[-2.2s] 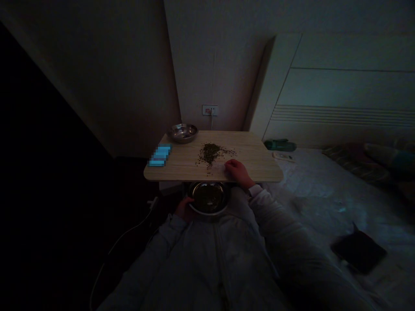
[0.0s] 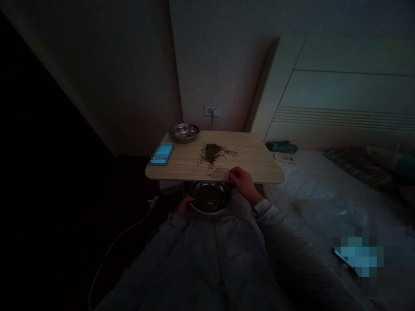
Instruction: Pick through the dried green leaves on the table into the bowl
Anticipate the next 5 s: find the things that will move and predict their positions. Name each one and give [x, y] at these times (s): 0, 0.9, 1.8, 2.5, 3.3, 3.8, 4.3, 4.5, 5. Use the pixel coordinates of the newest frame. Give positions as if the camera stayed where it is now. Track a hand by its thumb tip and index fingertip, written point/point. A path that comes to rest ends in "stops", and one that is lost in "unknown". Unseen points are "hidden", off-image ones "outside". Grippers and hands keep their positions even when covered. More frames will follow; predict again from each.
clear plastic scraper: [220, 174] [219, 176] [221, 172] [220, 172] [216, 175] [218, 173] [217, 173] [215, 174] [213, 190]
right hand: [230, 174]/[229, 176] [228, 177]/[228, 178] [229, 174]/[228, 175] [227, 172]/[226, 173] [224, 175]/[223, 177] [226, 173]/[225, 175] [224, 174]/[223, 175] [223, 175]/[222, 176] [221, 193]/[220, 192]

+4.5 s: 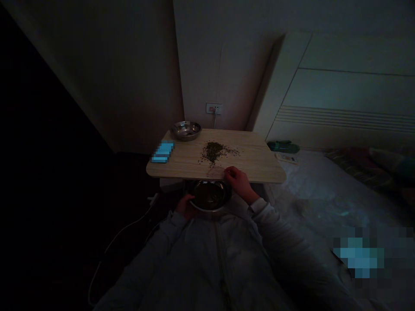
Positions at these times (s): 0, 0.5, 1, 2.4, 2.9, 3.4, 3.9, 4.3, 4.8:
clear plastic scraper: [217, 173] [214, 188] [215, 174] [233, 165] [239, 157] [227, 155] [223, 153] [219, 156] [219, 162]
right hand: [225, 173]/[223, 174] [222, 191]/[221, 191] [221, 178]/[221, 177] [240, 167]/[239, 168] [246, 157]/[245, 157] [233, 156]/[231, 156] [227, 156]/[224, 156] [225, 158]/[222, 158] [225, 159]/[223, 160]

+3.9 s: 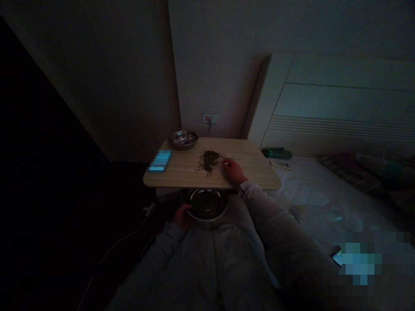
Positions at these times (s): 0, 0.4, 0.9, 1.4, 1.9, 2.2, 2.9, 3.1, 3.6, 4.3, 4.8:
clear plastic scraper: [219, 162] [215, 165] [215, 171] [200, 177] [214, 173] [220, 172] [229, 172] [222, 170] [218, 176] [232, 178] [227, 185]
right hand: [224, 164]/[221, 164] [222, 166]/[218, 166] [221, 168]/[219, 168] [207, 179]/[206, 178] [221, 174]/[219, 174] [226, 173]/[225, 173] [235, 174]/[235, 175] [228, 174]/[227, 174] [225, 179]/[224, 179] [240, 179]/[238, 180] [236, 187]/[236, 189]

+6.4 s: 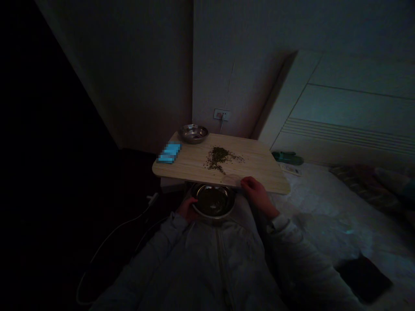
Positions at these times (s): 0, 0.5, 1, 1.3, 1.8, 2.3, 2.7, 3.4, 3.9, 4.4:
clear plastic scraper: [233, 181] [232, 182] [235, 178] [237, 174] [244, 165] [227, 173] [219, 174] [231, 164] [231, 165] [225, 163]
right hand: [241, 183]/[241, 184] [241, 185]/[241, 187] [242, 180]/[242, 181] [245, 176]/[244, 177] [252, 166]/[251, 167] [234, 174]/[232, 174] [227, 174]/[224, 175] [236, 164]/[236, 166] [237, 163]/[236, 166] [231, 165]/[230, 166]

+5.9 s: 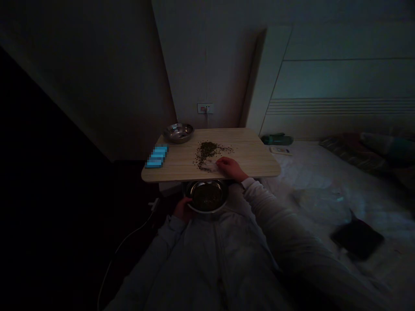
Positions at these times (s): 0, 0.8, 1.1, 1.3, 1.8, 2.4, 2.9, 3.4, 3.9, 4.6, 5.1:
left hand: [193, 199]/[193, 195] [193, 200]/[194, 195] [193, 199]/[194, 195] [193, 200]/[193, 195] [193, 200]/[193, 195] [201, 198]/[204, 193] [197, 202]/[200, 193] [196, 201]/[199, 193] [195, 201]/[197, 192] [194, 201]/[197, 191] [193, 200]/[194, 194]

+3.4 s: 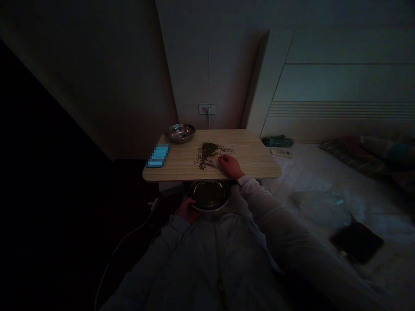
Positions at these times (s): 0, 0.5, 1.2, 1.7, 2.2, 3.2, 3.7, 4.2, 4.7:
steel bowl with green bits: [210, 195] [207, 194] [206, 194] [205, 194] [205, 193] [205, 194] [204, 193] stops
clear plastic scraper: [213, 161] [208, 160] [207, 164] [206, 165] [206, 167] [207, 167] [207, 167] [207, 166] [210, 165]
right hand: [218, 160]/[217, 161] [214, 161]/[212, 160] [213, 164]/[211, 164] [211, 166]/[210, 166] [212, 166]/[211, 166] [213, 167]/[212, 168] [213, 167]/[213, 168] [212, 167]/[213, 168] [216, 167]/[217, 168]

